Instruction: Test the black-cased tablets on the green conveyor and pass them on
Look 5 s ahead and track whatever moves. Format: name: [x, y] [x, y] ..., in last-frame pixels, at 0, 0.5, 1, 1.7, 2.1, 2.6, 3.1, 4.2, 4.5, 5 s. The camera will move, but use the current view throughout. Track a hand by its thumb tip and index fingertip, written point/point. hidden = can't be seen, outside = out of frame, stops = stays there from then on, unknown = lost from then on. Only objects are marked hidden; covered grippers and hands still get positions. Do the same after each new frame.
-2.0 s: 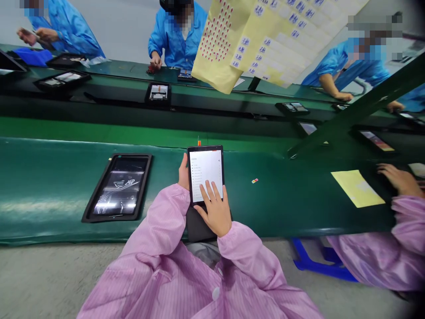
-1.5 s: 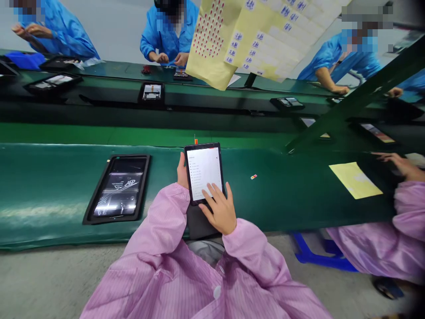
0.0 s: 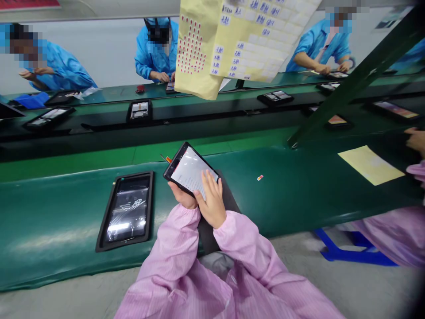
black tablet with white settings screen: [192, 173] [193, 174] [190, 180] [185, 183] [187, 189] [202, 201] [206, 208] [217, 218] [220, 221] [221, 213]
small orange test card: [168, 159] [168, 159] [168, 159] [168, 159] [168, 159] [168, 159] [200, 171] [218, 154] [248, 180] [244, 198]
left hand: [166, 181]/[179, 162] [165, 177]/[182, 160] [166, 173]/[185, 157] [167, 171]/[191, 156] [172, 169]/[198, 158] [185, 169]/[206, 162] [189, 175]/[206, 170] unknown
right hand: [195, 195]/[202, 173] [188, 187]/[190, 167] [205, 215]/[202, 194] [206, 224]/[201, 203] [222, 186]/[215, 173] [207, 157]/[202, 154] [203, 166]/[206, 167] [222, 145]/[224, 147] [249, 170]/[249, 173] [239, 236]/[235, 240]

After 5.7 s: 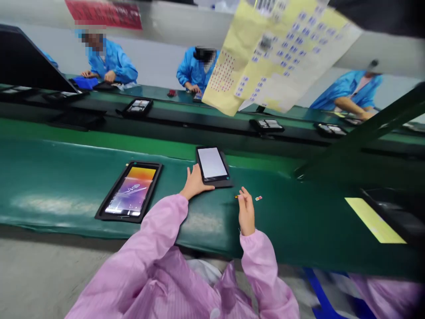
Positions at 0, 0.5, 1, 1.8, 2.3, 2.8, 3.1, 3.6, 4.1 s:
black tablet with white settings screen: [212, 164] [246, 152] stops
black tablet tray: [214, 169] [247, 157] stops
black tablet with purple-orange wallpaper: [131, 191] [131, 191] [163, 199] [214, 210] [214, 210] [208, 190] [202, 191] [201, 208] [211, 207]
black tablet tray: [130, 193] [130, 193] [163, 202] [214, 214] [213, 214] [208, 192] [202, 193] [201, 210] [211, 211]
small orange test card: [237, 197] [227, 199] [202, 200] [222, 202] [235, 203] [241, 193] [238, 195] [232, 197] hidden
left hand: [214, 188]/[201, 162] [198, 160]/[187, 154] [150, 189]/[150, 185] [215, 199]/[203, 181] [211, 196]/[200, 175] [162, 185]/[151, 174] [167, 196]/[166, 198] [203, 175]/[200, 174] [200, 176]/[202, 181]
right hand: [239, 197]/[236, 198] [232, 197]/[231, 198] [207, 198]/[207, 201] [237, 202]/[234, 203] [240, 203]/[236, 204] [240, 188]/[242, 192] [234, 184]/[235, 189] [237, 194]/[237, 198] [234, 193]/[231, 196]

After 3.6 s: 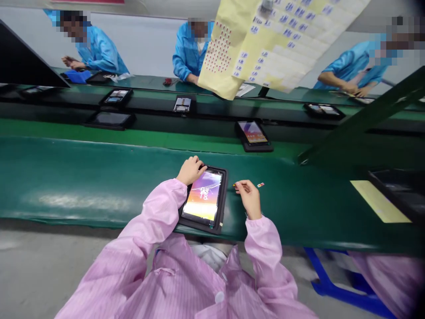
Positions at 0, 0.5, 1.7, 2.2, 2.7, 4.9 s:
black tablet with purple-orange wallpaper: [205, 197] [214, 196] [218, 186] [218, 192] [215, 191] [213, 181]
black tablet tray: [205, 199] [214, 200] stops
black-cased tablet with dark screen: [110, 119] [110, 119] [110, 119] [110, 119] [110, 119] [129, 150]
small orange test card: [234, 185] hidden [246, 154] [222, 170] [219, 175] [206, 155]
left hand: [205, 165]/[202, 165] [202, 166]/[204, 171] [207, 151]/[219, 162] [219, 172]/[217, 173] [212, 174]/[209, 176] [115, 152]/[116, 151]
right hand: [239, 182]/[240, 186] [236, 182]/[233, 185] [257, 155]/[251, 157] [228, 175]/[224, 175] [222, 182]/[215, 182] [245, 162]/[235, 162]

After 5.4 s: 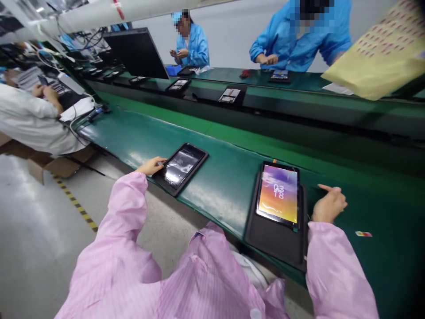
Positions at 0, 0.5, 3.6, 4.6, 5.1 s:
black tablet with purple-orange wallpaper: [278, 195] [278, 195] [278, 195] [263, 170] [262, 169]
black-cased tablet with dark screen: [181, 168] [182, 149] stops
left hand: [164, 166]/[168, 161] [190, 183]/[188, 185] unknown

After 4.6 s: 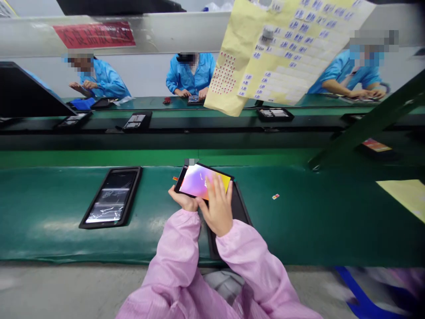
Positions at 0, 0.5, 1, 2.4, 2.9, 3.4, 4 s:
black tablet with purple-orange wallpaper: [204, 183] [203, 182] [202, 181] hidden hidden [201, 183] [222, 182]
right hand: [200, 195]/[207, 174] [184, 207]/[190, 187] [200, 194]/[199, 183] [180, 187]/[192, 170] unknown

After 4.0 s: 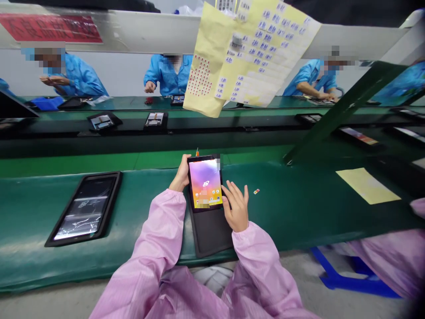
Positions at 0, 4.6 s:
black tablet with purple-orange wallpaper: [206, 183] [172, 149]
left hand: [191, 154]/[198, 160] [119, 159]/[149, 144]
right hand: [225, 197]/[221, 187] [171, 199]/[176, 168]

